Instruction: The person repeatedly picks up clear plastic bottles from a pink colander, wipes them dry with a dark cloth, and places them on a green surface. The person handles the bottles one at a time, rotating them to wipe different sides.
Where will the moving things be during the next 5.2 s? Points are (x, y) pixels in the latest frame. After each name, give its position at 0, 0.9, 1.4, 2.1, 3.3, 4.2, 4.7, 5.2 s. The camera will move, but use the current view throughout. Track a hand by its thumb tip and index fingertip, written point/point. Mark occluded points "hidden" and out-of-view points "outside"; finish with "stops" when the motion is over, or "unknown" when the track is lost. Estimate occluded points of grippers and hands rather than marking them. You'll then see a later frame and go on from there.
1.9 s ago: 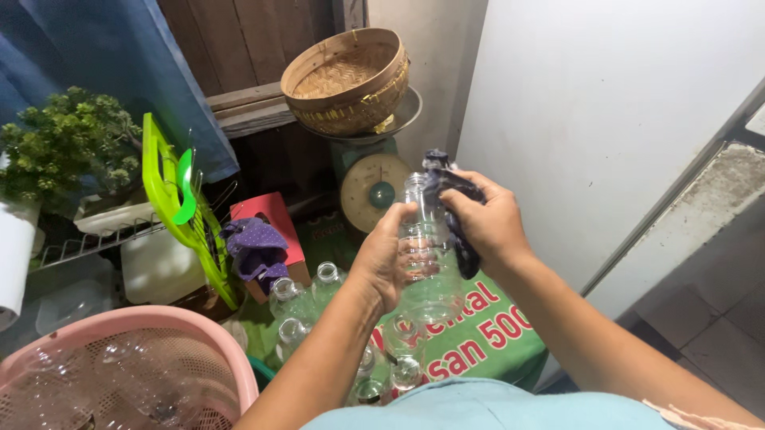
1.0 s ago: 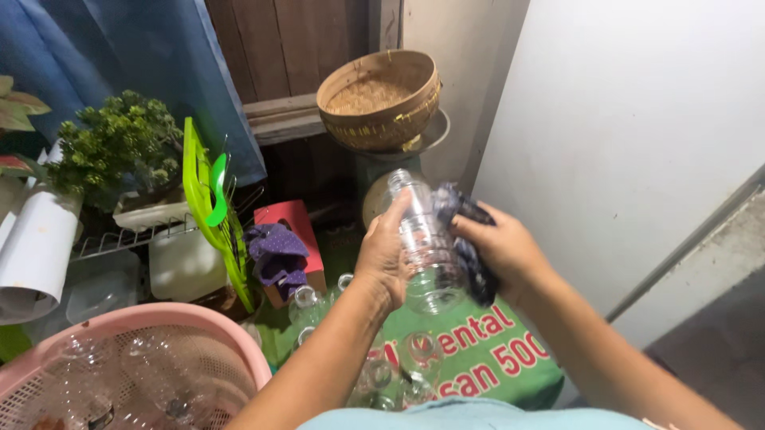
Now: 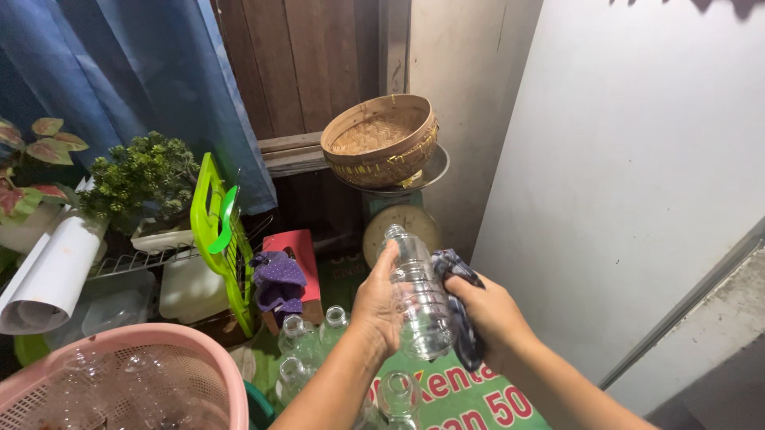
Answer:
dark patterned cloth: (459, 301) (435, 274) (400, 254) (394, 291) (452, 277) (427, 321) (396, 332) (384, 330)
clear plastic bottle: (418, 293) (403, 293) (385, 268) (388, 266) (416, 302) (406, 334) (378, 333) (377, 337)
left hand: (391, 243)/(421, 261) (375, 242)/(398, 265) (358, 245)/(391, 246) (347, 247)/(395, 247) (433, 316)/(412, 260) (380, 393)/(399, 373) (374, 389)/(390, 363) (388, 387)/(391, 354)
right hand: (448, 281)/(436, 279) (424, 254)/(415, 258) (411, 288)/(401, 260) (407, 328)/(391, 303) (415, 266)/(430, 252) (407, 326)/(414, 292) (382, 345)/(378, 314) (384, 347)/(374, 314)

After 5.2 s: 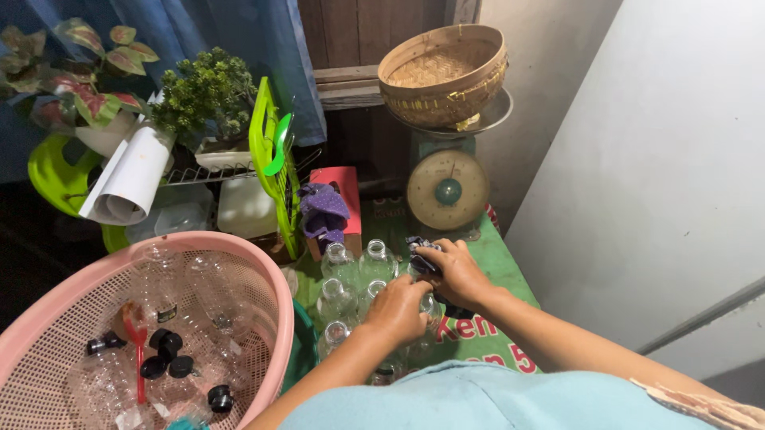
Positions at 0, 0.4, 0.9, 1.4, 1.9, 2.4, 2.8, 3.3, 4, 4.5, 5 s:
dark patterned cloth: (426, 265) (429, 260) (460, 236) (415, 238) (375, 260) (301, 273) (251, 303) (246, 305) (267, 304) (269, 305) (279, 297)
clear plastic bottle: (418, 270) (414, 269) (422, 285) stops
clear plastic bottle with yellow sticker: (213, 294) (213, 294) (213, 294) (213, 294) (213, 294) (223, 291) (230, 290) (239, 288) (238, 293) (212, 300) (170, 278)
left hand: (425, 317)/(431, 287) (429, 319)/(428, 286) (422, 260)/(410, 237) (367, 237)/(335, 206) (314, 257)/(282, 232) (253, 274)/(230, 247) (211, 292)/(191, 260) (241, 286)/(231, 253) (249, 292)/(247, 272) (214, 301)/(203, 283) (151, 254)/(120, 254)
right hand: (424, 281)/(416, 249) (427, 275)/(416, 244) (447, 222)/(445, 200) (404, 224)/(404, 190) (356, 244)/(358, 209) (280, 260)/(290, 226) (231, 289)/(244, 251) (222, 291)/(238, 256) (244, 293)/(262, 256) (240, 288)/(260, 252) (261, 275)/(275, 241)

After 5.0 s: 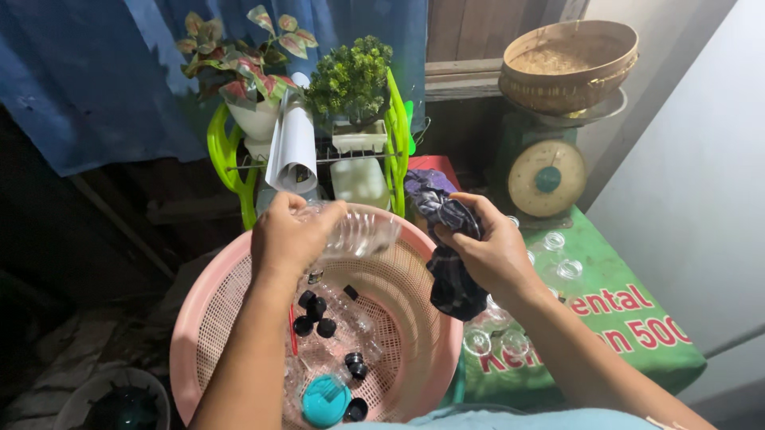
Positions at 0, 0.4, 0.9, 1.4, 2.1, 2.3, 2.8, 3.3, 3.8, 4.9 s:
dark patterned cloth: (452, 251) (472, 240) (550, 239) (672, 233) (717, 242) (694, 249) (657, 191) (654, 146) (671, 182) (648, 198)
clear plastic bottle with yellow sticker: (347, 231) (426, 187) (508, 182) (654, 172) (686, 184) (645, 193) (617, 196) (643, 188) (654, 174) (646, 178)
left hand: (344, 205)/(304, 207) (400, 208)/(413, 218) (486, 210)/(486, 192) (605, 205)/(589, 188) (637, 222)/(618, 200) (610, 178)/(593, 197) (602, 180)/(591, 196) (626, 177)/(612, 189) (621, 164)/(614, 186) (610, 162)/(602, 185)
right hand: (439, 229)/(446, 201) (466, 210)/(471, 187) (543, 208)/(547, 186) (665, 201)/(665, 176) (703, 215)/(697, 190) (680, 220)/(675, 200) (659, 170)/(659, 140) (674, 162)/(665, 121) (668, 156)/(647, 160) (644, 172)/(622, 170)

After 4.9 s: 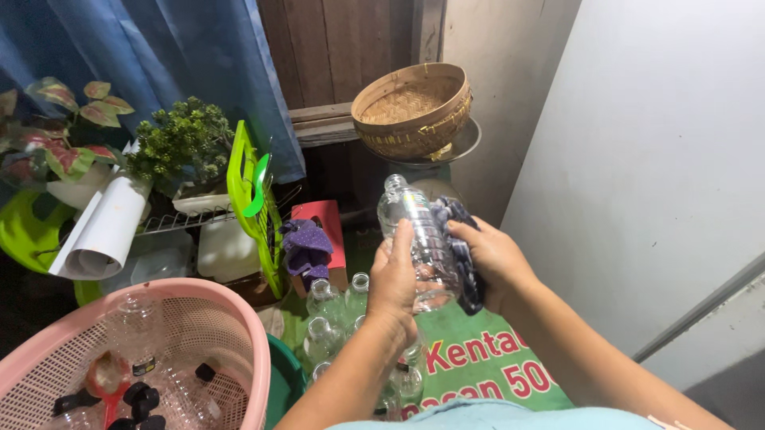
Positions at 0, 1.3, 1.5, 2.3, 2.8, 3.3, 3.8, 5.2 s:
dark patterned cloth: (461, 248) (467, 230) (458, 251) (463, 248) (447, 228) (474, 233) (471, 229) (449, 250)
clear plastic bottle with yellow sticker: (416, 242) (437, 256) (417, 242) (427, 253) (427, 252) (438, 261) (440, 262) (416, 261)
left hand: (408, 220)/(419, 238) (412, 217)/(439, 236) (390, 207)/(420, 220) (398, 215)/(425, 233) (405, 216)/(436, 232) (406, 227)/(404, 229) (435, 215)/(425, 231) (383, 209)/(426, 233)
right hand: (452, 223)/(438, 220) (457, 207)/(448, 203) (446, 231)/(436, 226) (449, 219)/(436, 219) (458, 230)/(442, 199) (462, 205)/(455, 208) (467, 202)/(457, 194) (441, 236)/(433, 230)

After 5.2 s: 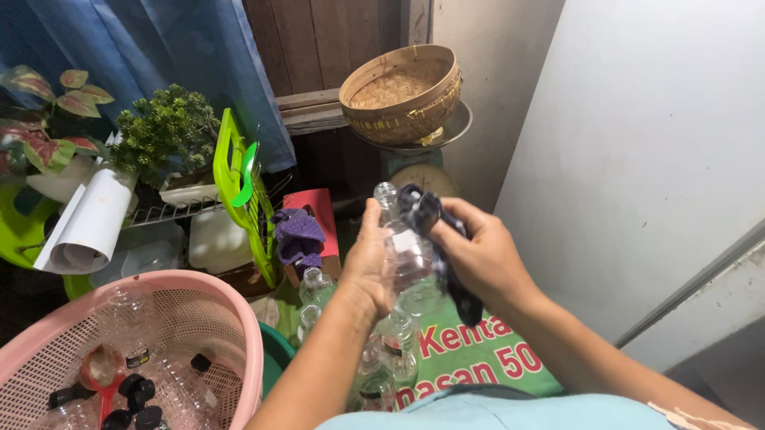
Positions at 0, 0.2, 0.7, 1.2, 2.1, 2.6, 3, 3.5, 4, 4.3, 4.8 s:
dark patterned cloth: (438, 236) (431, 254) (499, 155) (449, 221) (457, 211) (459, 225) (442, 277) (454, 242) (466, 232) (464, 230) (424, 286)
clear plastic bottle with yellow sticker: (406, 248) (403, 251) (437, 274) (439, 280) (443, 290) (446, 295) (429, 282) (430, 286) (438, 294) (438, 296) (413, 281)
left hand: (371, 197)/(416, 220) (372, 208)/(418, 224) (414, 211)/(456, 236) (411, 214)/(453, 237) (425, 216)/(457, 238) (426, 231)/(456, 257) (406, 227)/(453, 250) (404, 230)/(454, 248) (405, 227)/(455, 260) (427, 238)/(448, 251) (400, 221)/(439, 238)
right hand: (430, 223)/(421, 216) (414, 253)/(413, 231) (526, 123)/(527, 121) (452, 204)/(447, 207) (441, 221)/(441, 181) (437, 237)/(440, 216) (421, 290)/(424, 262) (435, 245)/(437, 229) (445, 223)/(449, 215) (444, 223)/(449, 215) (405, 296)/(407, 272)

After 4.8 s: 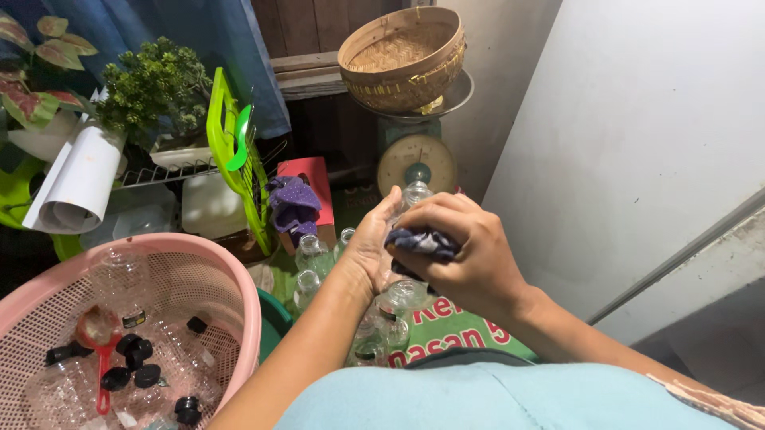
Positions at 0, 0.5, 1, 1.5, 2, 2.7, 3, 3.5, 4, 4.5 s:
dark patterned cloth: (422, 246) (456, 183) (428, 235) (454, 190) (442, 224) (452, 195) (429, 226) (448, 185) (425, 245) (450, 186)
clear plastic bottle with yellow sticker: (409, 245) (429, 257) (409, 244) (427, 258) (413, 243) (429, 264) (410, 249) (422, 261) (401, 233) (425, 262)
left hand: (397, 185)/(436, 203) (419, 193)/(442, 217) (394, 182)/(436, 198) (408, 194)/(442, 216) (394, 191)/(433, 204) (401, 200)/(419, 224) (388, 191)/(426, 212) (407, 188)/(438, 217) (382, 180)/(421, 196) (403, 199)/(429, 220)
right hand: (403, 256)/(405, 232) (434, 178)/(441, 165) (408, 243)/(412, 219) (432, 185)/(440, 172) (427, 228)/(423, 205) (430, 190)/(438, 176) (414, 237)/(416, 212) (426, 189)/(433, 171) (403, 255)/(408, 226) (433, 180)/(436, 170)

